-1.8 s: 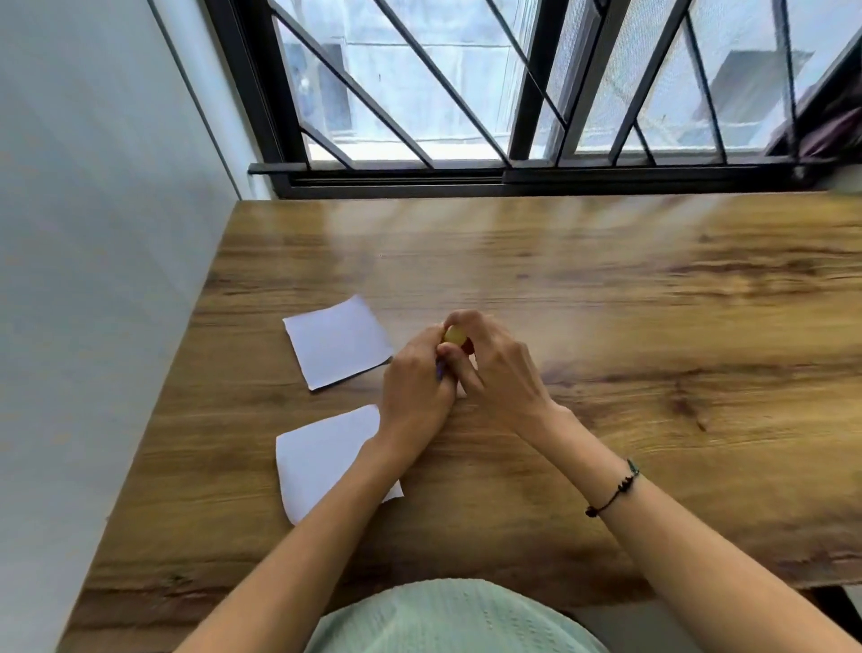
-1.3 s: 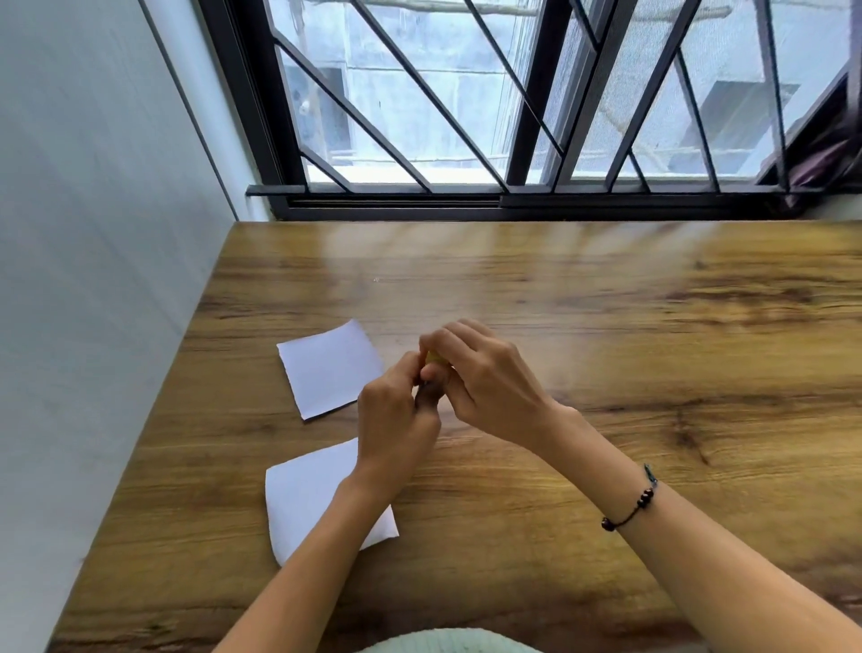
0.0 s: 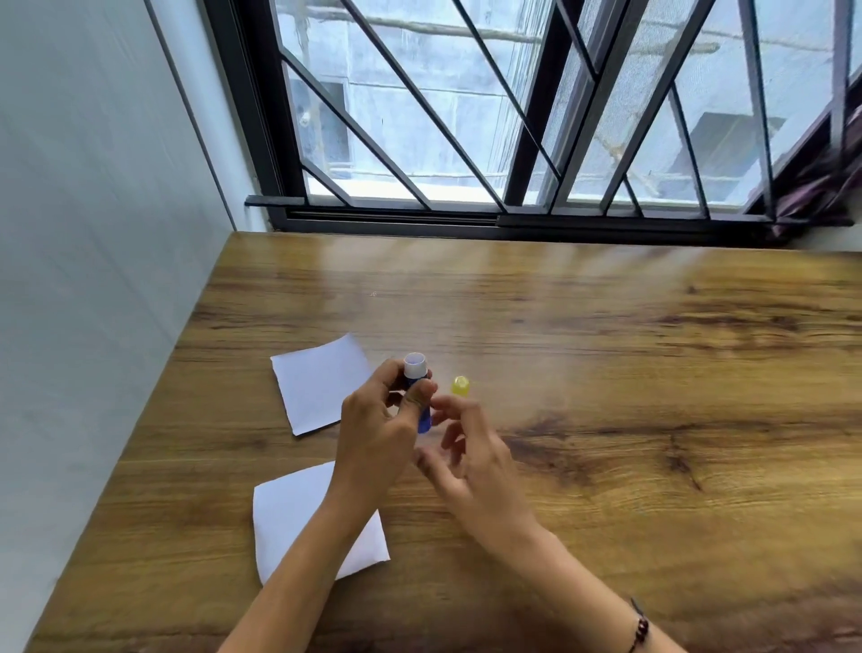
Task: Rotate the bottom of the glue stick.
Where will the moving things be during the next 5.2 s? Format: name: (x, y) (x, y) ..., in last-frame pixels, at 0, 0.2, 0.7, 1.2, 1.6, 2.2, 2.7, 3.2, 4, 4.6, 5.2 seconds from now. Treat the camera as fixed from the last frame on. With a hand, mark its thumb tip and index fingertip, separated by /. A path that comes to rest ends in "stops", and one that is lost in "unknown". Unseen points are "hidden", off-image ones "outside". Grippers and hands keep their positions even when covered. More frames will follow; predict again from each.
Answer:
blue glue stick: (420, 396) (430, 402) (422, 395) (427, 399) (427, 397) (428, 400) (423, 398) (424, 398) (432, 408) stops
right hand: (413, 445)/(427, 403) (414, 439)/(430, 416) (441, 410)/(406, 420) (443, 408)/(407, 424) (433, 420)/(410, 413) (437, 418)/(412, 417) (429, 420)/(404, 410) (424, 427)/(407, 406) (442, 422)/(410, 432) (450, 412)/(416, 438) (445, 414)/(418, 442)

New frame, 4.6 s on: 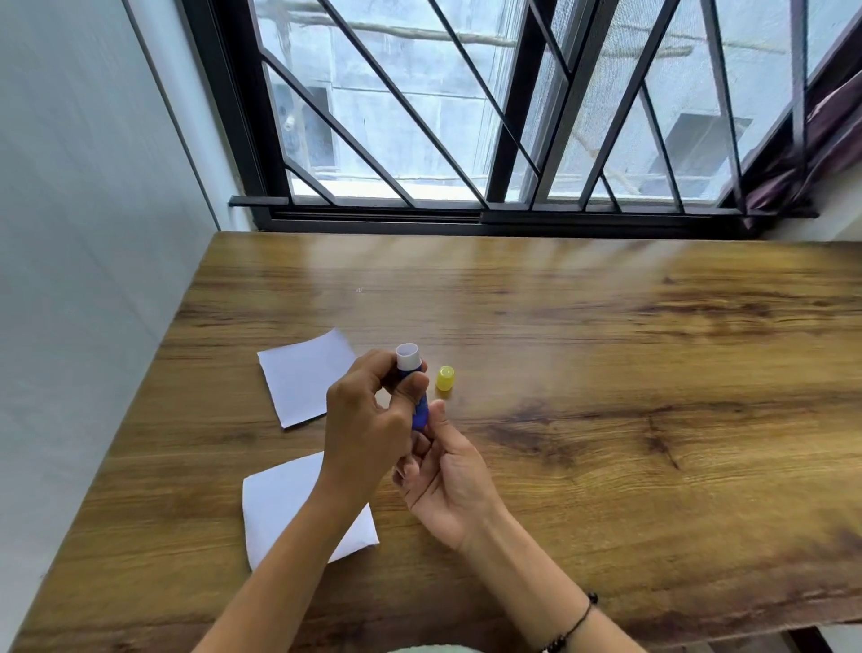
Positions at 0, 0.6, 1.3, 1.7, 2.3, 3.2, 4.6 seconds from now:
right hand: (435, 397)/(402, 423) (430, 400)/(404, 427) (421, 400)/(388, 401) (431, 403)/(404, 424) (433, 396)/(397, 420) (419, 403)/(398, 402) (426, 389)/(419, 411)

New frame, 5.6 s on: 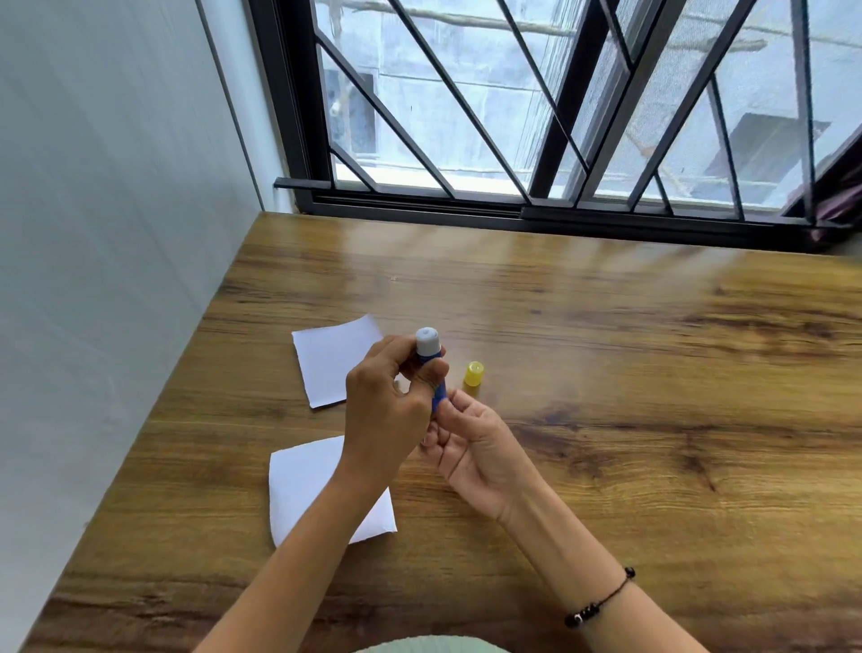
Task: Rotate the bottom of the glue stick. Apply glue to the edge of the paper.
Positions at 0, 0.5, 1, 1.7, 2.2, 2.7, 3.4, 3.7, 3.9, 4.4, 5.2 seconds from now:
blue glue stick: (434, 374) (423, 372) (440, 299) (401, 290) (384, 296) (372, 293) (381, 319) (389, 330) (392, 339) (402, 356) (424, 323)
left hand: (438, 358)/(436, 345) (428, 355)/(430, 352) (382, 333)/(391, 311) (377, 362)/(363, 324) (382, 365)/(365, 326) (380, 364)/(351, 325) (382, 365)/(351, 329) (382, 363)/(349, 332) (381, 363)/(348, 331) (348, 347)/(343, 334) (360, 372)/(339, 382)
right hand: (430, 400)/(413, 388) (442, 383)/(403, 400) (451, 304)/(446, 308) (398, 289)/(405, 282) (376, 296)/(383, 283) (366, 294)/(366, 275) (375, 320)/(370, 300) (384, 335)/(377, 311) (386, 343)/(379, 320) (395, 358)/(386, 334) (413, 325)/(412, 302)

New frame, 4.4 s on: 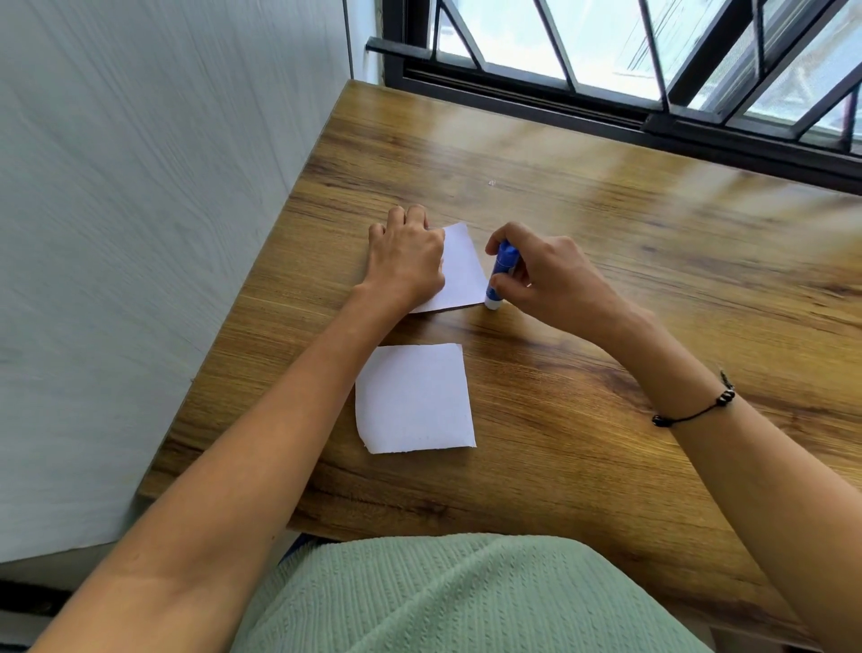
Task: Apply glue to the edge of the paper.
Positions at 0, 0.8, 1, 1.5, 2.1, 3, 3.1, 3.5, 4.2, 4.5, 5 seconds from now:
blue glue stick: (502, 273) (534, 241) (534, 234) (507, 190) (495, 188) (490, 200) (484, 193) (491, 206) (528, 263) (543, 246) (544, 237)
white paper square: (439, 271) (454, 266) (451, 259) (456, 259) (462, 268) (462, 271) (462, 271) (462, 271) (459, 271) (461, 272) (466, 283)
left hand: (437, 253)/(432, 238) (450, 283)/(424, 289) (465, 293)/(435, 295) (488, 287)/(453, 211) (487, 303)/(471, 227) (487, 303)/(468, 234) (487, 303)/(468, 233) (487, 303)/(467, 235) (488, 301)/(464, 232) (472, 264)/(444, 242) (442, 270)/(424, 287)
right hand: (495, 274)/(488, 246) (521, 241)/(524, 214) (522, 235)/(525, 208) (499, 190)/(503, 164) (487, 191)/(488, 164) (483, 198)/(480, 170) (481, 193)/(477, 168) (487, 205)/(480, 181) (519, 266)/(510, 238) (533, 250)/(528, 221) (536, 239)/(534, 213)

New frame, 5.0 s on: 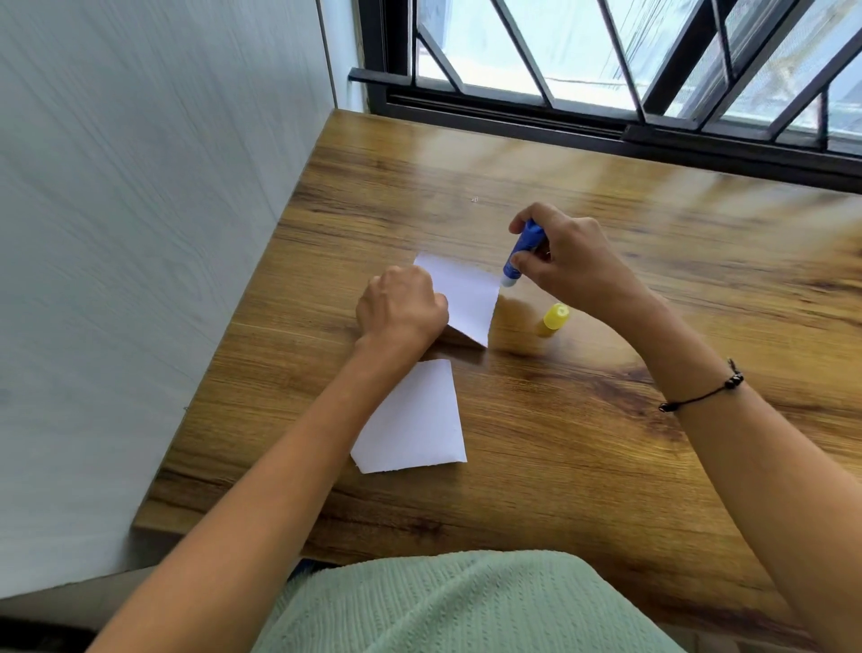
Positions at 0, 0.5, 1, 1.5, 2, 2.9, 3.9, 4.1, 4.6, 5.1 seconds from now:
blue glue stick: (524, 250) (524, 236) (498, 224) (501, 236) (518, 275) (538, 278) (531, 259) (530, 256) (544, 257) (541, 252)
white paper square: (451, 299) (474, 298) (476, 301) (476, 299) (476, 299) (472, 312) stops
left hand: (428, 288)/(410, 305) (479, 297)/(456, 279) (497, 324)/(480, 267) (499, 324)/(480, 265) (499, 324)/(480, 264) (490, 317)/(463, 272) (427, 280)/(427, 286) (471, 293)/(450, 273) (468, 360)/(486, 284) (500, 352)/(480, 280)
right hand: (516, 253)/(513, 228) (518, 238)/(516, 212) (491, 223)/(490, 198) (499, 234)/(492, 212) (512, 274)/(502, 252) (527, 283)/(524, 258) (521, 261)/(520, 235) (520, 258)/(522, 231) (533, 258)/(537, 232) (529, 254)/(533, 227)

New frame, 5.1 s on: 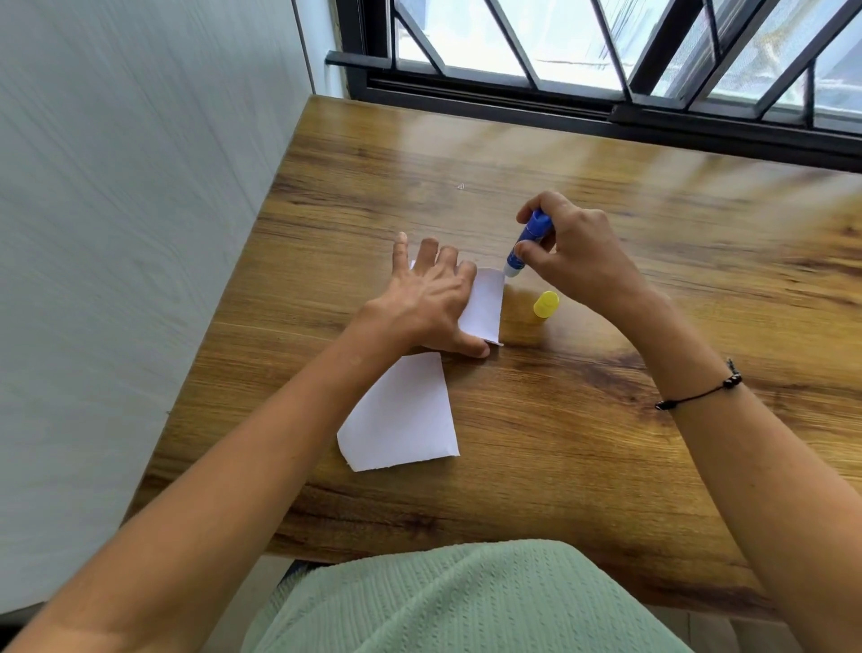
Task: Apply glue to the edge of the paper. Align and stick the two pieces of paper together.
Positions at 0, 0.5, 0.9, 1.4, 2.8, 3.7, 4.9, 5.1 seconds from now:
blue glue stick: (529, 240) (519, 241) (505, 245) (498, 250) (588, 323) (557, 329) (556, 350) (556, 350)
white paper square: (396, 411) (396, 411) (396, 411) (396, 411) (396, 411) (396, 411) (383, 438) (395, 440)
left hand: (490, 343)/(468, 270) (511, 350)/(459, 273) (496, 342)/(477, 282) (492, 344)/(473, 273) (497, 342)/(482, 305) (493, 375)/(486, 342) (371, 419)/(346, 362) (371, 403)/(371, 374)
right hand: (517, 242)/(520, 214) (508, 243)/(510, 215) (494, 248)/(495, 221) (487, 253)/(487, 225) (585, 321)/(613, 329) (542, 342)/(554, 325) (420, 420)/(432, 396) (430, 406)/(440, 386)

